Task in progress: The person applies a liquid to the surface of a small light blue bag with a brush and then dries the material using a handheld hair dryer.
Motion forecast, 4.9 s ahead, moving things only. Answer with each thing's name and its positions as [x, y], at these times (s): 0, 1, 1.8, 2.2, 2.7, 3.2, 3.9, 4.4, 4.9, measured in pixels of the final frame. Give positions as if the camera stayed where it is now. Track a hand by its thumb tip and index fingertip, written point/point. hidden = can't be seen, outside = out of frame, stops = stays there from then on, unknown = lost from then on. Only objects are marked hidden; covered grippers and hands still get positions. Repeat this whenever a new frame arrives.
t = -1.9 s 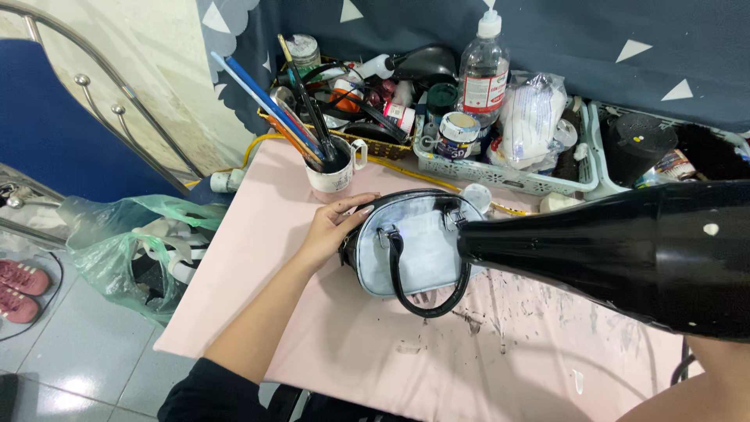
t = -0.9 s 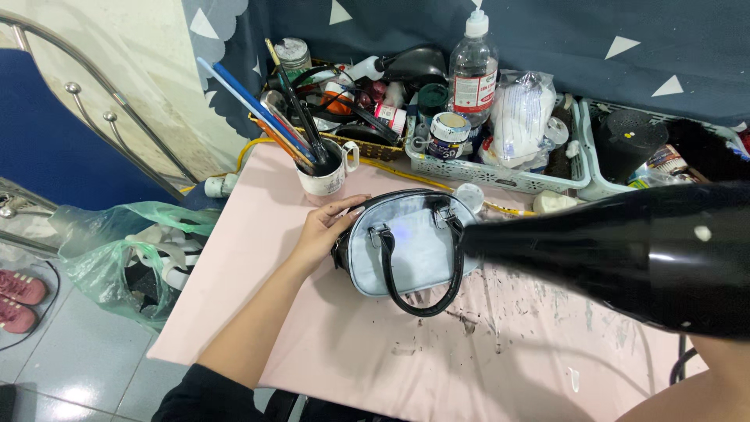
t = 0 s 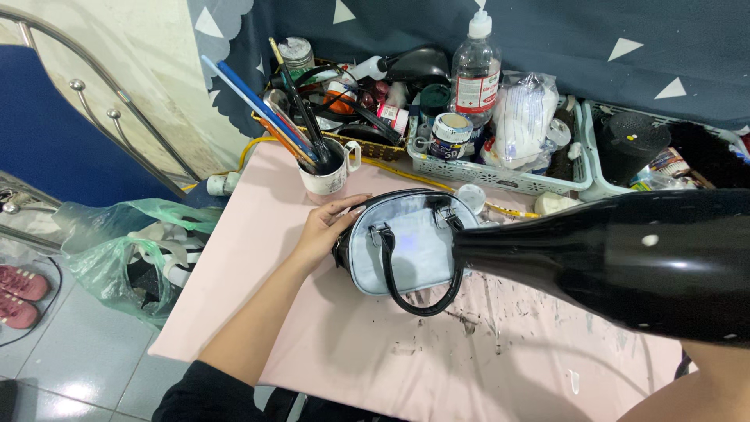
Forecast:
black hair dryer: [662, 264] [647, 277] [648, 288] [660, 265] [649, 280] [655, 265] [643, 284] [659, 269] [656, 278]
right hand: [675, 284]/[682, 296] [677, 282]/[686, 293] [676, 280]/[686, 289] [676, 278]/[686, 287] [675, 278]/[687, 285] [674, 276]/[686, 283] [673, 272]/[687, 278] stops

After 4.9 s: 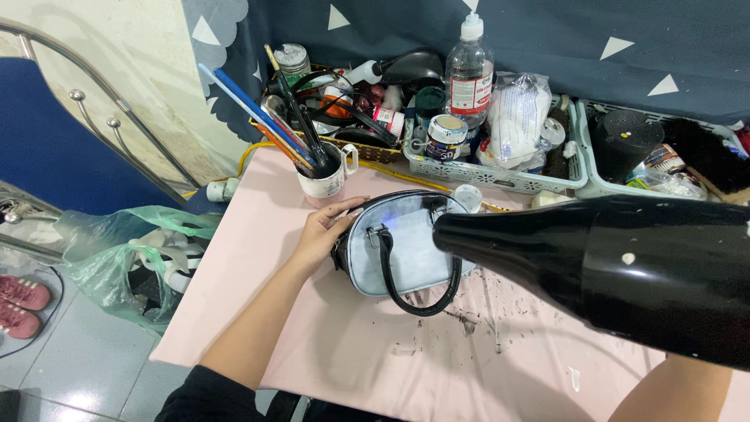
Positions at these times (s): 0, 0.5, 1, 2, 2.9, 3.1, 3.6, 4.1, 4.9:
black hair dryer: [650, 275] [654, 273] [649, 260] [668, 244] [673, 240] [681, 231] [652, 160] [614, 260] [601, 266]
small light blue handbag with black handles: [407, 244] [406, 245] [406, 245] [406, 245] [406, 245] [407, 246] [407, 250] [410, 256] [410, 259]
right hand: [665, 266]/[681, 270] [665, 265]/[680, 267] [662, 260]/[679, 262] [660, 254]/[678, 254] [657, 247]/[676, 245] [656, 246]/[676, 244] [628, 240]/[644, 240] [615, 311]/[610, 321] [481, 273]/[479, 256]

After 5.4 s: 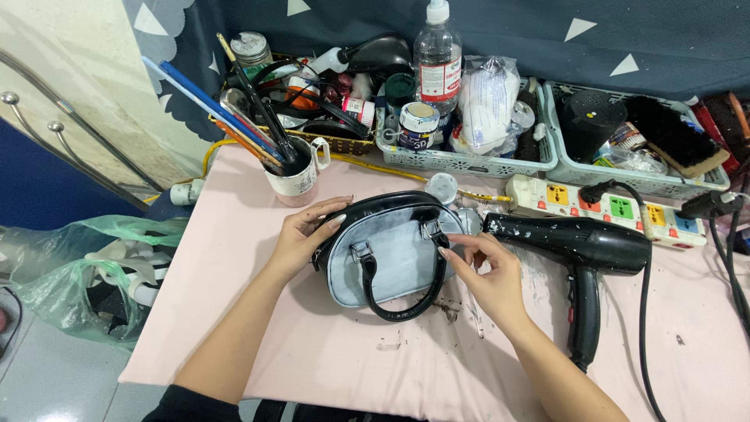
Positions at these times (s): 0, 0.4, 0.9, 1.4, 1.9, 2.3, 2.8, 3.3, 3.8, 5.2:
right hand: [447, 256]/[449, 241] [447, 254]/[447, 234] [450, 245]/[451, 240] [451, 249]/[456, 239] [419, 237]/[429, 227] [423, 244]/[428, 235] [421, 243]/[424, 224] [423, 244]/[433, 229] [427, 268]/[443, 262] [532, 227]/[531, 209]

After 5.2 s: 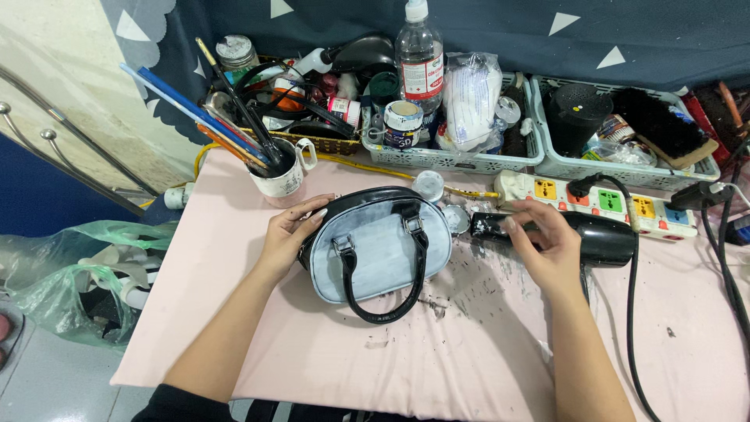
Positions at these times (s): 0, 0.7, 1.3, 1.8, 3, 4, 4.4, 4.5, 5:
thin clear-handled paintbrush: [516, 213] [505, 228] [504, 227] [497, 231] [498, 229] [521, 265] [465, 276] [455, 267] [426, 278]
right hand: [517, 222]/[516, 204] [496, 225]/[501, 231] [492, 223]/[498, 229] [489, 224]/[495, 231] [492, 224]/[498, 233] [514, 250]/[520, 248] [450, 264]/[459, 264] [446, 255]/[452, 259] [416, 271]/[425, 273]

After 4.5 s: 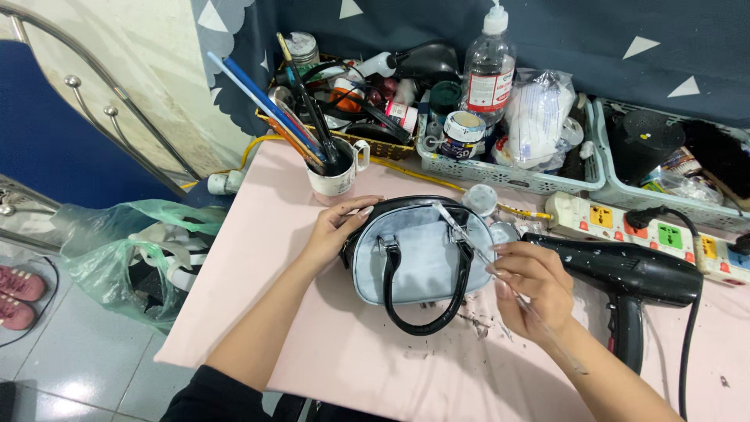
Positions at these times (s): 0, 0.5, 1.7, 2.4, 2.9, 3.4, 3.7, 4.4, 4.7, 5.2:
thin clear-handled paintbrush: [510, 287] [474, 295] [466, 282] [482, 282] [484, 282] [485, 288] [471, 282] [461, 286] [464, 289] [491, 282]
right hand: [500, 274]/[508, 279] [463, 285]/[475, 289] [458, 277]/[465, 278] [467, 272]/[472, 274] [472, 270]/[479, 274] [465, 273]/[473, 273] [459, 276]/[467, 273] [446, 280]/[453, 276] [451, 276]/[460, 277] [475, 261]/[481, 268]

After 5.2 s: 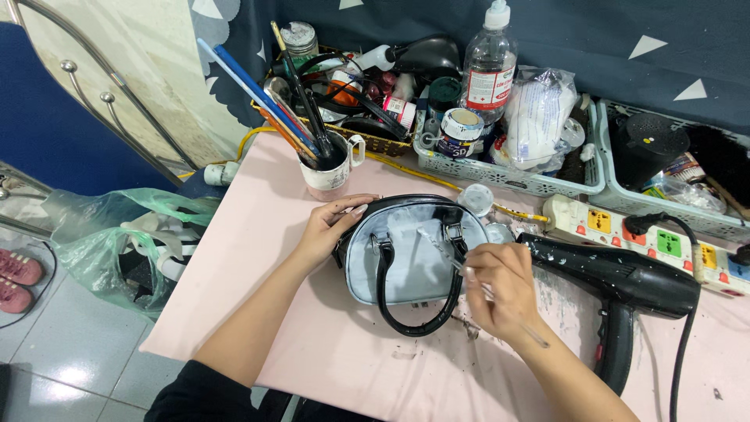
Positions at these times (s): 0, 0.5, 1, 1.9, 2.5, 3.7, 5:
thin clear-handled paintbrush: [483, 287] [486, 291] [487, 282] [483, 275] [480, 290] [495, 260] [509, 257]
right hand: [467, 265]/[472, 272] [464, 268]/[471, 272] [469, 269]/[474, 272] [471, 268]/[477, 267] [457, 272]/[464, 275] [440, 249]/[445, 256] [461, 236]/[465, 246]

